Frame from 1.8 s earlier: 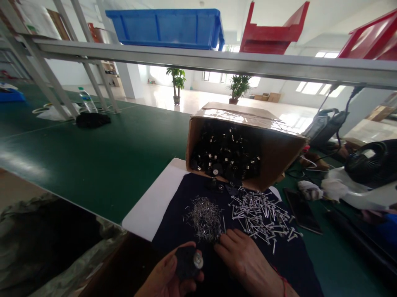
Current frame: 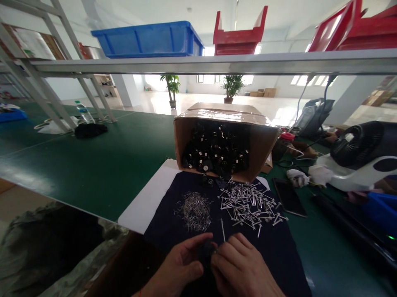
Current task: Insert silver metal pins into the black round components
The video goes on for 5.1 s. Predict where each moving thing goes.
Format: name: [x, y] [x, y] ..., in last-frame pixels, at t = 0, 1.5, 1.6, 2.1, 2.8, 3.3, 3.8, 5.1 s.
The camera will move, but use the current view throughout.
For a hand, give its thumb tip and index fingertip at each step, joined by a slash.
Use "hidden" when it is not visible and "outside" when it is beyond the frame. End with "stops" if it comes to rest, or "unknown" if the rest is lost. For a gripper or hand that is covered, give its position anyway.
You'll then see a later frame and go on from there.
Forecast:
black round component with silver disc: [207, 252] [216, 254] [212, 254] [217, 243] [214, 239] [220, 232] [224, 233] [188, 262]
thin metal screwdriver-like tool: [224, 236] hidden [273, 234] [260, 233] [243, 232] [240, 230] [239, 240] [258, 252]
left hand: [203, 268]/[211, 238] [226, 271]/[226, 262] [225, 266]/[224, 262] [230, 255]/[225, 251] [223, 249]/[221, 247] [223, 247]/[224, 238] [225, 248]/[227, 239] [192, 267]/[195, 267]

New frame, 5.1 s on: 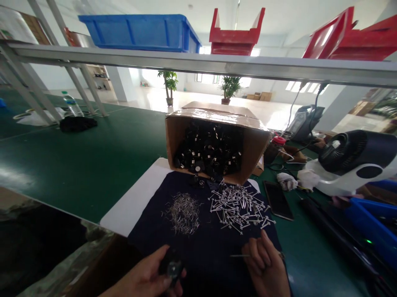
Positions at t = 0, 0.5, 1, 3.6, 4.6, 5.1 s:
black round component with silver disc: [172, 267] [121, 280] hidden hidden hidden hidden
black round component with silver disc: hidden hidden hidden [178, 257] [200, 259] [205, 254]
thin metal screwdriver-like tool: [244, 256] [250, 256] hidden [224, 222] [217, 242] hidden
left hand: [176, 273]/[180, 272] [129, 282]/[121, 284] [91, 222]/[90, 220] [165, 248]/[183, 240] [193, 262]/[207, 242] [193, 256]/[202, 234]

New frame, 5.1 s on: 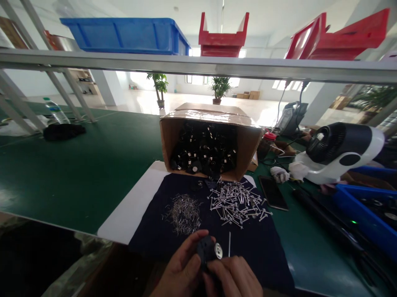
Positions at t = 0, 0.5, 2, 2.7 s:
black round component with silver disc: [208, 252] [213, 254] [206, 232] [215, 237]
thin metal screwdriver-like tool: hidden hidden [234, 231] [229, 244]
left hand: [197, 255]/[204, 233] [221, 273]/[222, 260] [215, 245]/[214, 240] [218, 255]/[218, 243]

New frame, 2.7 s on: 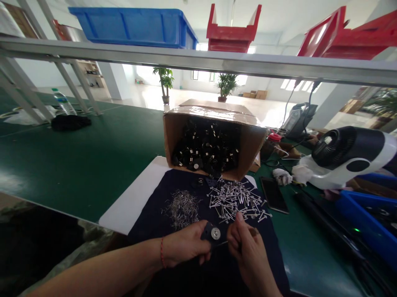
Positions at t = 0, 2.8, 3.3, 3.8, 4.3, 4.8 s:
black round component with silver disc: hidden [205, 215] [187, 235] [165, 259] [163, 256] [161, 252]
left hand: [214, 252]/[214, 240] [202, 225]/[209, 205] unknown
right hand: [236, 211]/[239, 240] [225, 254]/[227, 228] unknown

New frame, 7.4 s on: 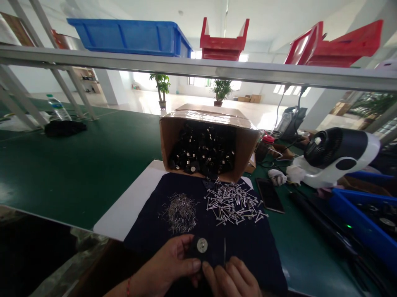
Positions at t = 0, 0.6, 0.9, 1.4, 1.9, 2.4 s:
black round component with silver disc: [200, 249] [193, 239] [194, 236] [196, 239] [203, 232] [210, 233]
thin metal screwdriver-like tool: [225, 256] [234, 214] [230, 227] [226, 231] [224, 230] [227, 243]
silver metal pin: hidden [221, 225] [208, 244] [208, 249] hidden hidden
left hand: [206, 263]/[207, 250] [203, 250]/[203, 244] [202, 245]/[202, 240] [200, 247]/[204, 238] [210, 245]/[208, 238] [212, 250]/[213, 239]
right hand: [217, 272]/[205, 266] [229, 225]/[226, 228] [221, 247]/[215, 248] [222, 252]/[216, 255] [215, 246]/[210, 252] [239, 215]/[242, 240]

